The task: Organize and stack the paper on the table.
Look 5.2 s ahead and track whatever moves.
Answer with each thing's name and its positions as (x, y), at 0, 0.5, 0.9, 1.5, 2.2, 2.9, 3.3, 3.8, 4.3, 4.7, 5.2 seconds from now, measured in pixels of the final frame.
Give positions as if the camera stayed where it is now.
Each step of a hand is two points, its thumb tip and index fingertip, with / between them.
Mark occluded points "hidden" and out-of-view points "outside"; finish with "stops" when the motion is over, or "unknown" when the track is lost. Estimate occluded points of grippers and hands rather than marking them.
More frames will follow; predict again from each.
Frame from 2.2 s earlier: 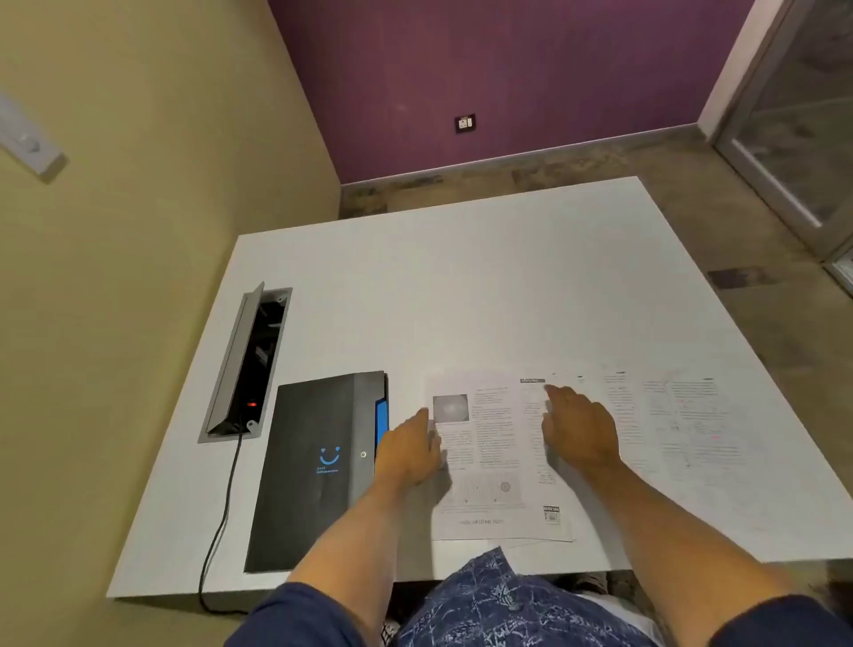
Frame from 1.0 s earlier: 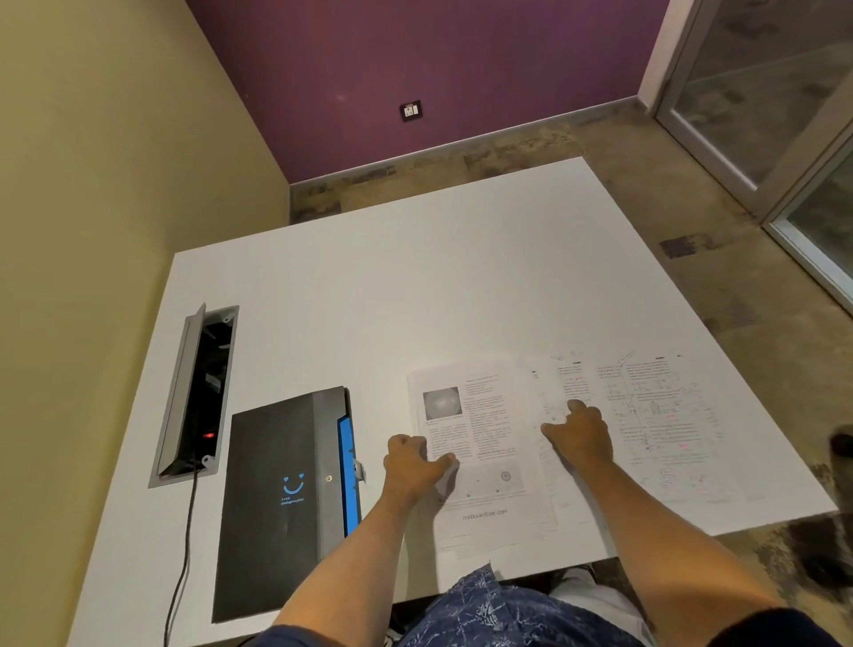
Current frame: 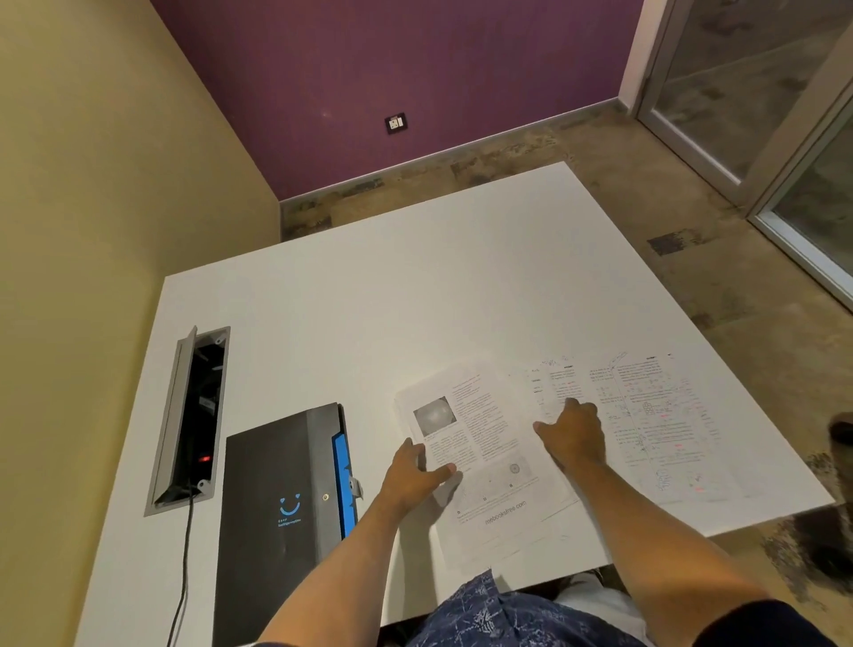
stack of printed papers: (480, 451) (497, 454) (515, 453) (523, 453) (527, 449) (532, 449) (523, 450) (470, 380) (472, 403) (480, 416) (472, 410)
left hand: (456, 468)/(447, 457) (465, 470)/(434, 442) (484, 460)/(453, 439) (506, 518)/(469, 450) (507, 497)/(476, 455) (494, 467)/(466, 437) (490, 482)/(465, 454) (440, 400)/(428, 372) (452, 426)/(438, 382) (451, 429)/(439, 397) (442, 411)/(428, 379)
right hand: (535, 425)/(569, 409) (560, 425)/(583, 402) (563, 426)/(579, 406) (604, 429)/(650, 401) (601, 422)/(640, 405) (553, 422)/(558, 413) (545, 446)/(539, 424) (504, 389)/(503, 366) (494, 407)/(503, 375) (503, 414)/(512, 374) (491, 392)/(501, 369)

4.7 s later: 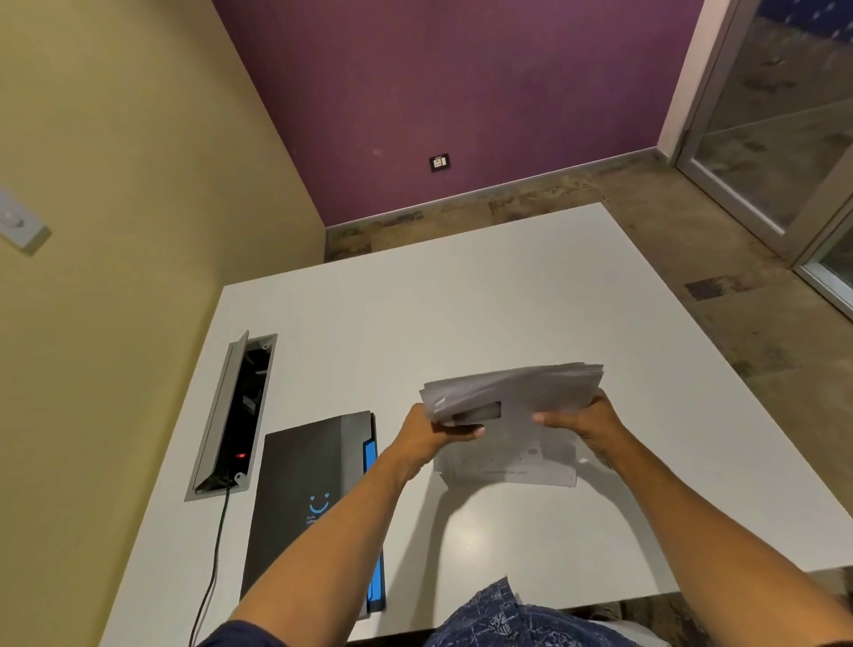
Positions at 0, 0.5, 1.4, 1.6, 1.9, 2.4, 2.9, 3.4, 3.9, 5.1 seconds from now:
stack of printed papers: (509, 430) (503, 422) (500, 421) (475, 441) (475, 445) (488, 449) (489, 441) (482, 434) (489, 447) (499, 433)
left hand: (481, 439)/(471, 409) (474, 419)/(461, 391) (473, 441)/(464, 425) (432, 433)/(430, 431) (437, 430)/(444, 433) (444, 442)/(435, 438) (418, 439)/(411, 440) (436, 434)/(427, 410) (427, 424)/(432, 417) (420, 424)/(426, 431)
right hand: (532, 430)/(543, 393) (522, 405)/(533, 386) (527, 402)/(571, 364) (519, 400)/(538, 322) (523, 423)/(518, 422) (545, 428)/(538, 433) (559, 421)/(555, 403) (534, 420)/(540, 405) (549, 397)/(539, 395) (530, 423)/(538, 392)

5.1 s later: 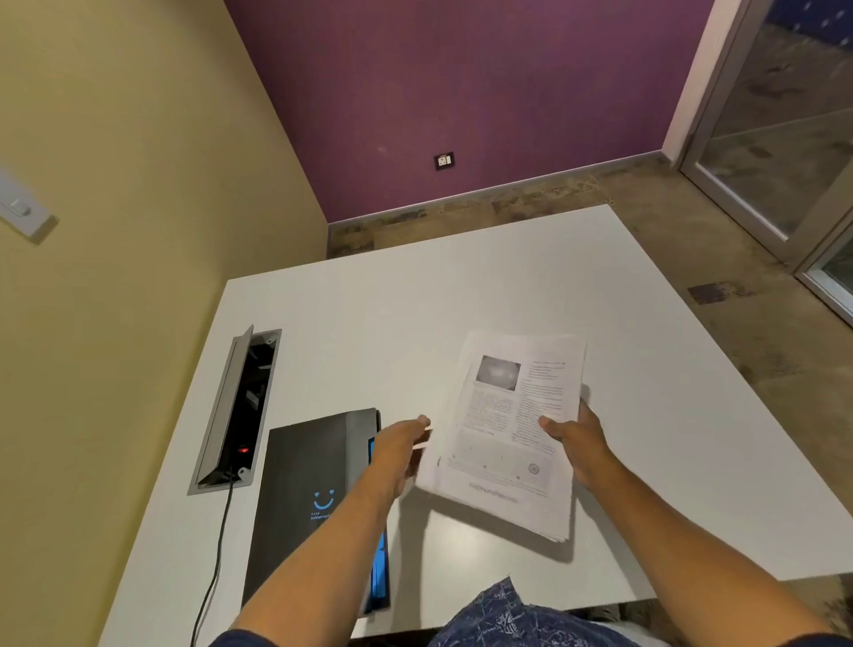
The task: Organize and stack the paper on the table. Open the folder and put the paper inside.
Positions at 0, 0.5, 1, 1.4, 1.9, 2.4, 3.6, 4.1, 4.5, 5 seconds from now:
stack of printed papers: (507, 434) (503, 460) (503, 476) stops
black expanding folder with blue dividers: (316, 504) (316, 504) (316, 504) (316, 504) (316, 504) (316, 504) (305, 514) (308, 501) (340, 474) (352, 476)
left hand: (427, 424)/(433, 430) (441, 474)/(444, 471) (439, 500)/(443, 491) (447, 502)/(439, 492) (452, 501)/(455, 509) (385, 475)/(390, 475) (369, 518)/(350, 470) (338, 467)/(335, 459) (302, 441)/(314, 422) (283, 448)/(311, 413)
right hand: (538, 424)/(546, 394) (537, 416)/(539, 414) (542, 455)/(542, 447) (551, 469)/(555, 463) (556, 473)/(567, 461) (454, 454)/(453, 459) (384, 493)/(389, 498) (394, 465)/(392, 474) (418, 446)/(417, 458) (456, 463)/(452, 471)

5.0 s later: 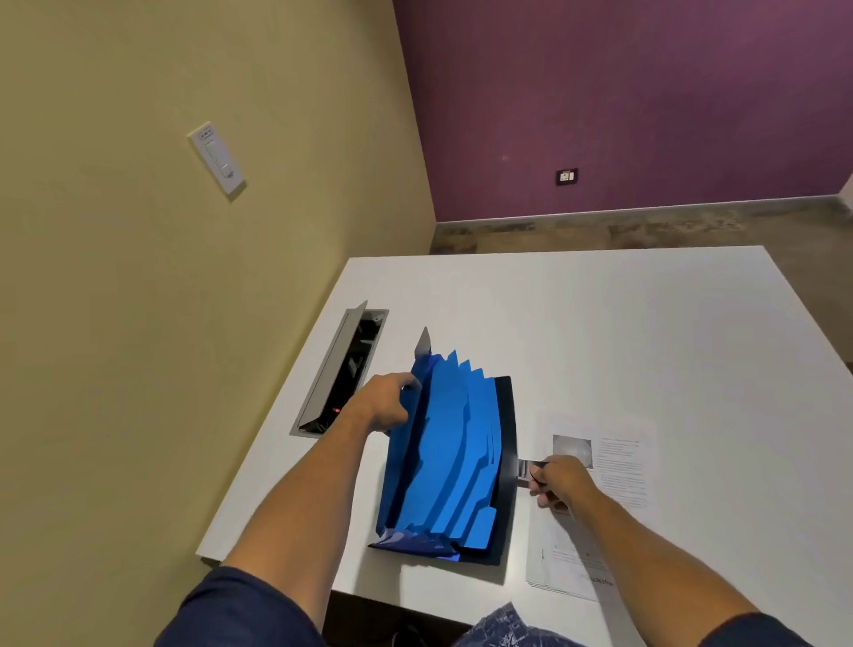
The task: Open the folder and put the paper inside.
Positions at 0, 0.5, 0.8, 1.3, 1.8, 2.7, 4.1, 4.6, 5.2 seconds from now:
stack of printed papers: (593, 503) (593, 503) (593, 503) (598, 508) (601, 510) (587, 388) (490, 435) (484, 447) (485, 457)
black expanding folder with blue dividers: (444, 456) (450, 471) (457, 470) (459, 467) (459, 469) (456, 462) (466, 465) (460, 466) (464, 472)
left hand: (390, 412)/(417, 388) (426, 432)/(444, 402) (436, 435)/(451, 403) (440, 432)/(465, 356) (440, 429)/(458, 366) (441, 427)/(445, 398) (452, 418)/(452, 416) (455, 421)/(453, 421) (459, 429)/(463, 427)
right hand: (542, 475)/(537, 482) (534, 450)/(545, 447) (598, 503)/(664, 506) (612, 509)/(665, 506) (628, 501)/(635, 488) (609, 397)/(615, 381) (514, 422)/(507, 405) (508, 442)/(499, 426) (510, 445)/(501, 432)

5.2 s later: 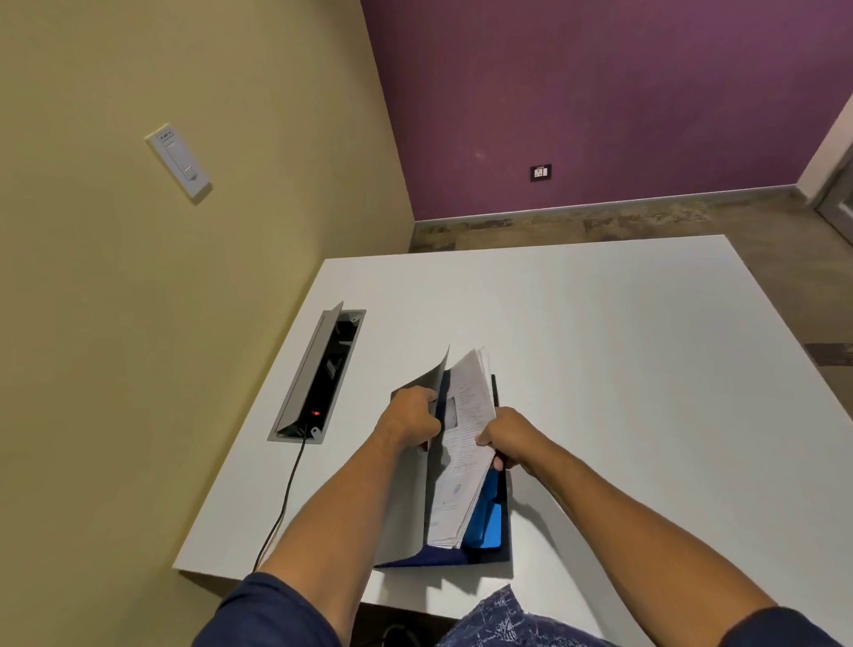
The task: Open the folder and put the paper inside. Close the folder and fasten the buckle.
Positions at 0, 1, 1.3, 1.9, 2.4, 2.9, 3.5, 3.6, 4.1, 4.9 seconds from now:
stack of printed papers: (461, 451) (500, 472) hidden hidden hidden hidden hidden hidden hidden hidden
black expanding folder with blue dividers: (440, 467) (465, 474) (479, 477) (517, 471) (519, 473) (517, 473) (517, 472) (516, 472) (518, 473) (515, 456)
left hand: (434, 425)/(438, 422) (482, 441)/(477, 434) (512, 479)/(496, 458) (488, 525)/(489, 469) (489, 529)/(490, 471) (486, 530)/(492, 470) (486, 530)/(491, 470) (486, 531)/(492, 470) (474, 520)/(467, 472) (466, 485)/(459, 494)
right hand: (484, 438)/(476, 425) (535, 478)/(538, 477) (559, 476)/(547, 471) (589, 472)/(585, 457) (579, 502)/(568, 463) (574, 505)/(563, 459) (565, 498)/(561, 459) (562, 495)/(559, 458) (560, 508)/(567, 459) (563, 457)/(571, 448)

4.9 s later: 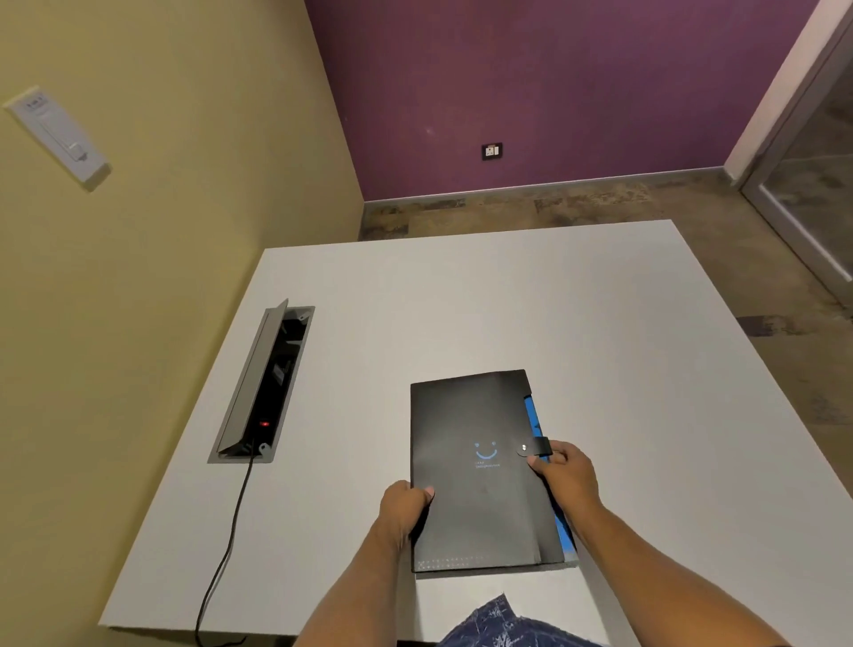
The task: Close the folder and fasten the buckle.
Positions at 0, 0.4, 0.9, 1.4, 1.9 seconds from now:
black expanding folder with blue dividers: (482, 462) (435, 385) (397, 327) (380, 305) (378, 296)
left hand: (433, 496)/(426, 507) (383, 414)/(387, 416) (379, 364)/(351, 356) (346, 360)/(344, 352) (340, 365)/(342, 335)
right hand: (532, 460)/(539, 450) (485, 411)/(492, 390) (439, 357)/(452, 339) (400, 365)/(408, 331) (404, 349)/(400, 331)

